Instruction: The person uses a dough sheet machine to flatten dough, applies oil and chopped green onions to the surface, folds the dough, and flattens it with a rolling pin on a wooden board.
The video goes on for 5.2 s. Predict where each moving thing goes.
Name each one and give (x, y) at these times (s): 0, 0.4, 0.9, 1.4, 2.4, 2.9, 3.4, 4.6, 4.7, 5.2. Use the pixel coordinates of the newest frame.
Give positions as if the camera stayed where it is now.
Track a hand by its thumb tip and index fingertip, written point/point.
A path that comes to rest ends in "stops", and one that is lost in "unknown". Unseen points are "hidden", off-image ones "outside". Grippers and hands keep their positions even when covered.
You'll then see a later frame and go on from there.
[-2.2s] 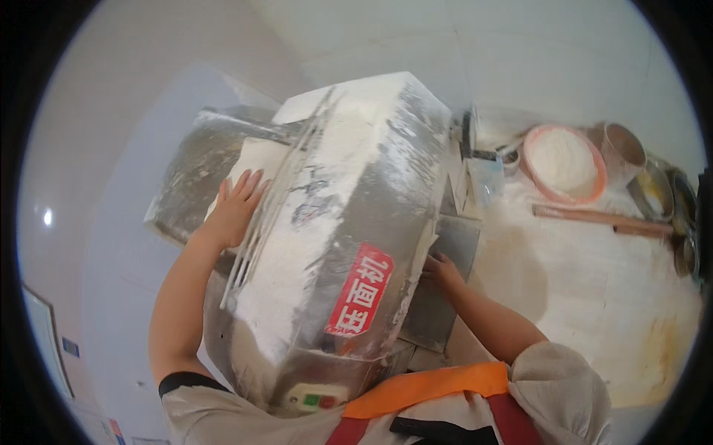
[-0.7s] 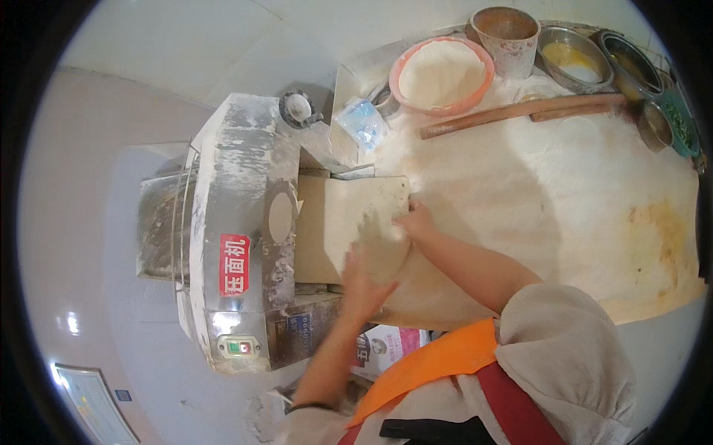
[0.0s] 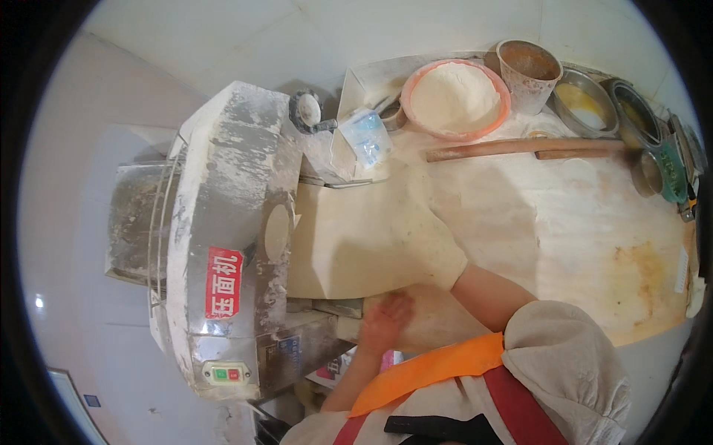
long dough sheet: (368, 239) (413, 243) (459, 250) (514, 262) stops
plain white plastic scraper: (588, 117) (588, 117) (588, 117) (588, 117) (569, 117) (593, 85) (577, 99) (573, 223) (516, 208) (474, 269)
left hand: (375, 300)/(394, 292) (320, 276)/(325, 264) (369, 285)/(384, 274) (491, 327)/(496, 328) (321, 335)/(290, 339) (386, 319)/(365, 314) (394, 317)/(370, 312) (408, 307)/(384, 301) (408, 308)/(385, 302) (394, 308)/(373, 301)
right hand: (405, 247)/(402, 230) (445, 258)/(441, 240) (532, 276)/(530, 257) (651, 248)/(657, 237) (585, 106)/(582, 110) (593, 94)/(595, 97) (577, 94)/(580, 95) (579, 224)/(583, 223) (520, 225)/(524, 225) (485, 270)/(484, 269)

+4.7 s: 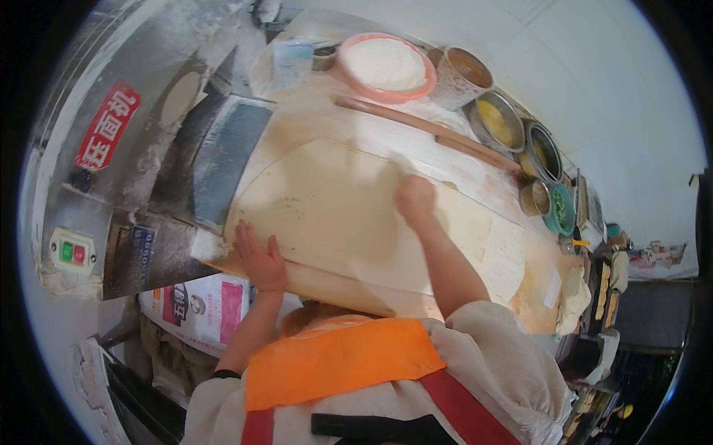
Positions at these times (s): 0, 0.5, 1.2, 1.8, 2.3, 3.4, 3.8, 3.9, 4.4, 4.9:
plain white plastic scraper: (403, 176) (349, 216) (474, 279) (295, 229) (491, 289) (467, 164) (455, 172) (456, 183) (497, 247) (303, 201)
left hand: (271, 238)/(249, 224) (256, 237)/(237, 222) (255, 232)/(232, 219) (256, 239)/(241, 221) (251, 230)/(233, 216) (252, 237)/(230, 223) (253, 238)/(232, 225) (253, 237)/(233, 223) (264, 238)/(243, 222) (265, 237)/(245, 221)
right hand: (403, 191)/(406, 192) (358, 220)/(358, 219) (482, 279)/(479, 276) (290, 244)/(292, 240) (498, 287)/(494, 285) (476, 179)/(476, 169) (465, 187)/(457, 177) (466, 197)/(459, 187) (494, 243)/(497, 244) (280, 209)/(281, 207)

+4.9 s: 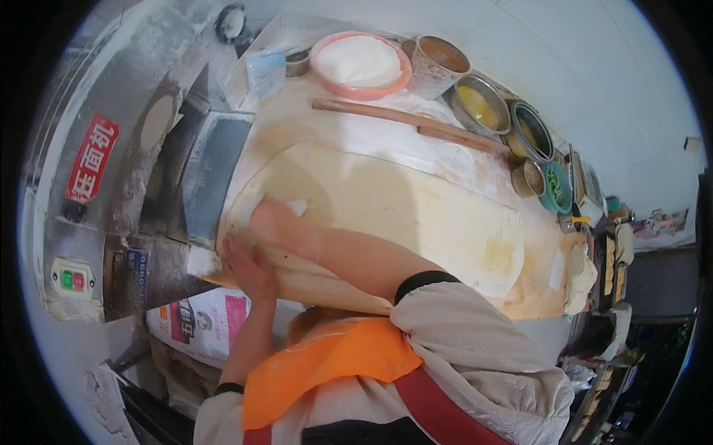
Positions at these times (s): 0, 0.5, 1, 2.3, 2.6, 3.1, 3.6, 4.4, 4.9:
plain white plastic scraper: (287, 209) (482, 213) (458, 287) (494, 282) (476, 267) (486, 121) stops
left hand: (255, 249)/(234, 236) (236, 244)/(215, 235) (238, 244)/(217, 235) (244, 242)/(225, 228) (235, 240)/(214, 227) (316, 242)/(296, 224) (372, 238)/(366, 215) (381, 212)/(379, 186) (246, 108)/(233, 104)
right hand: (267, 220)/(267, 218) (496, 226)/(489, 220) (484, 279)/(483, 276) (498, 283)/(507, 284) (473, 280)/(472, 280) (509, 137)/(503, 133) (534, 238)/(547, 235) (564, 270)/(565, 270) (524, 350)/(525, 348)

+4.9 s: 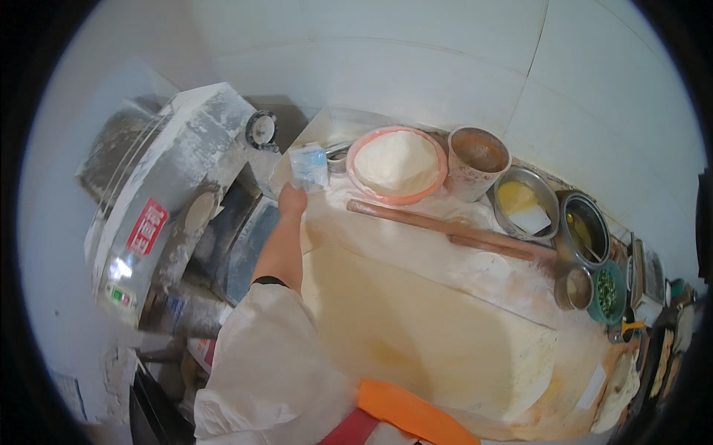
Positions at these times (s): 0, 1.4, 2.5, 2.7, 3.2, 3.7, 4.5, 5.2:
white and blue seasoning bag: (308, 167) (431, 352) (303, 309) (250, 294) (265, 280) (316, 284) (241, 287) (286, 289)
left hand: (300, 192)/(289, 186) (399, 336)/(404, 326) (293, 305)/(309, 304) (248, 298)/(263, 294) (261, 281)/(278, 282) (297, 281)/(313, 279) (240, 289)/(254, 286) (276, 288)/(290, 286)
right hand: outside (477, 341)/(457, 332) (436, 367)/(435, 364) (395, 318)/(394, 308) (502, 343)/(507, 331) (559, 364)/(566, 353) (478, 342)/(480, 329) (524, 389)/(524, 383)

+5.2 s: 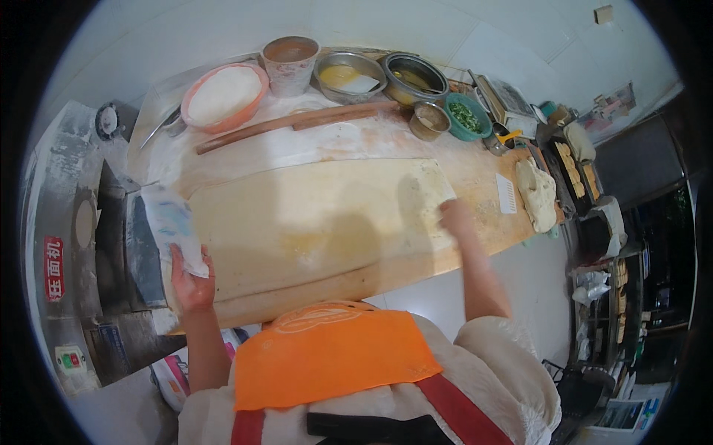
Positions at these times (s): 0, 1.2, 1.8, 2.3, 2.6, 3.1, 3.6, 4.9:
white and blue seasoning bag: (174, 228) (242, 234) (242, 233) (190, 229) (214, 238) (258, 238) (240, 233) (151, 143)
left hand: (171, 247)/(180, 238) (207, 245)/(214, 237) (213, 239)/(217, 234) (171, 242)/(176, 230) (190, 245)/(198, 236) (234, 249)/(238, 236) (213, 219)/(208, 224) (344, 222)/(345, 202)
right hand: (439, 212)/(435, 209) (301, 210)/(291, 217) (287, 211)/(274, 222) (359, 206)/(360, 198) (408, 225)/(411, 218) (290, 232)/(284, 227) (258, 220)/(259, 222) (472, 142)/(470, 143)

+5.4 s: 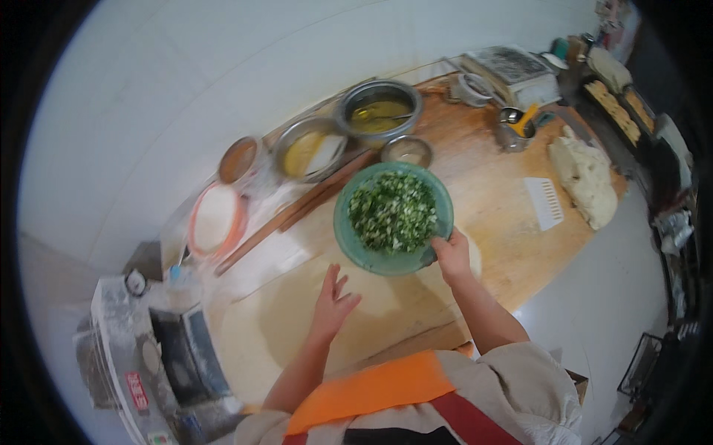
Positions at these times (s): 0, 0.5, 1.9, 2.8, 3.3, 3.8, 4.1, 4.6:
green plastic colander: (393, 218) (271, 299) (244, 314) (292, 297) (316, 309) (478, 176) (454, 126) (454, 126)
chopped green onions: (393, 211) (276, 301) (311, 316) (365, 297) (350, 312) (350, 312) (337, 309) (336, 307)
left hand: (353, 291)/(340, 268) (263, 326)/(237, 301) (244, 344)/(225, 328) (278, 335)/(251, 313) (285, 330)/(253, 305) (296, 342)/(279, 326) (322, 322)/(308, 303) (326, 328)/(309, 306)
right hand: (433, 238)/(429, 229) (257, 310)/(252, 296) (362, 313)/(357, 294) (306, 316)/(295, 310) (353, 279)/(353, 258) (493, 202)/(489, 207) (438, 210)/(438, 198) (409, 268)/(403, 246)

